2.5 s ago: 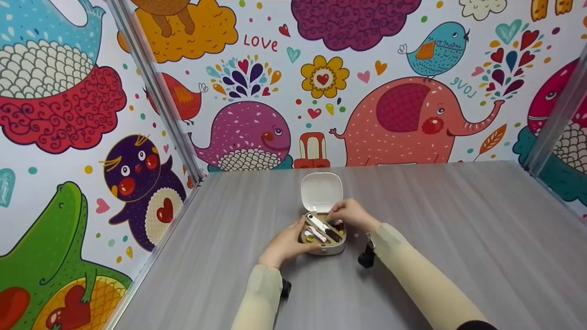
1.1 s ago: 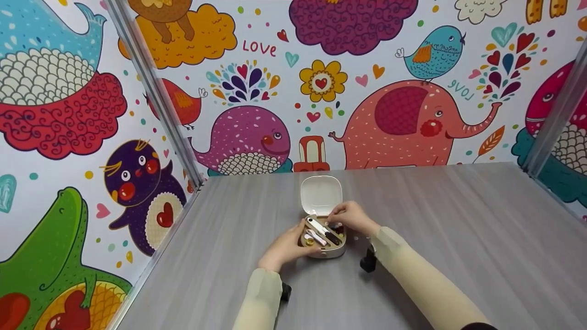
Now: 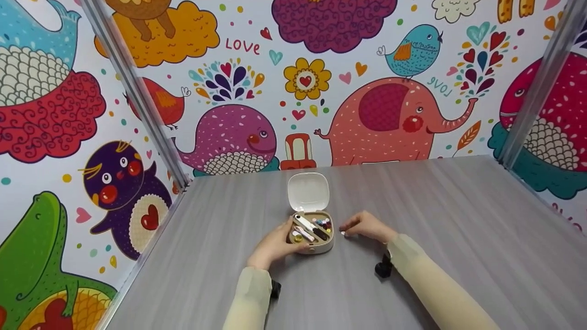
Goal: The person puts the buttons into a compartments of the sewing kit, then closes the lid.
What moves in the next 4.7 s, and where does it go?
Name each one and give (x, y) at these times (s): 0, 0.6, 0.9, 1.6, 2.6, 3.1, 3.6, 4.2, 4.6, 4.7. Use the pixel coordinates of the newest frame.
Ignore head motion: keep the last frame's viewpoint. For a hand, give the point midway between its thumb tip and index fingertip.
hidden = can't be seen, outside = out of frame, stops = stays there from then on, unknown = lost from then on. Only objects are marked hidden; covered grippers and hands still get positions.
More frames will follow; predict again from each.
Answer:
small white button: (343, 233) (343, 233) (343, 233) (347, 233) (355, 207) (354, 208) (338, 211) (323, 215) stops
right hand: (342, 236) (342, 236) (342, 236) (349, 236) (354, 210) (353, 210) (337, 215) (324, 219) stops

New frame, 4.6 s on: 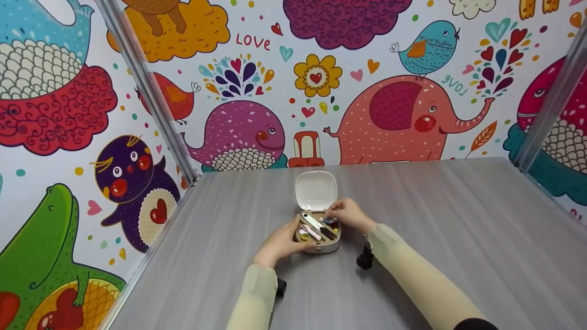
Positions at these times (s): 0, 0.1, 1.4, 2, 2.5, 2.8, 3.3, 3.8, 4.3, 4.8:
left hand: (307, 232) (307, 232) (307, 232) (307, 233) (306, 230) (299, 215) (296, 190) (301, 185) (305, 185) (309, 186)
right hand: (327, 219) (326, 219) (334, 218) (332, 231) stops

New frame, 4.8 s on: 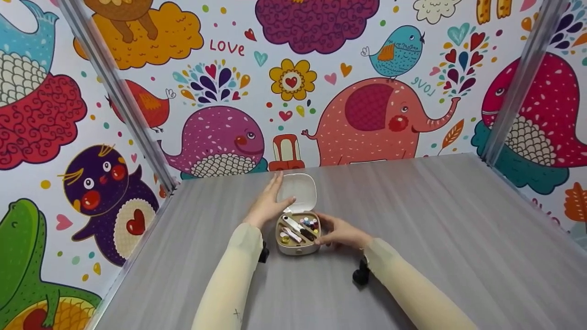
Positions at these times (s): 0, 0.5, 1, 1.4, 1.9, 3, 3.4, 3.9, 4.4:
left hand: (289, 188) (291, 188) (289, 187) (288, 188) (288, 192) (292, 203) (294, 212) (295, 223) (297, 235)

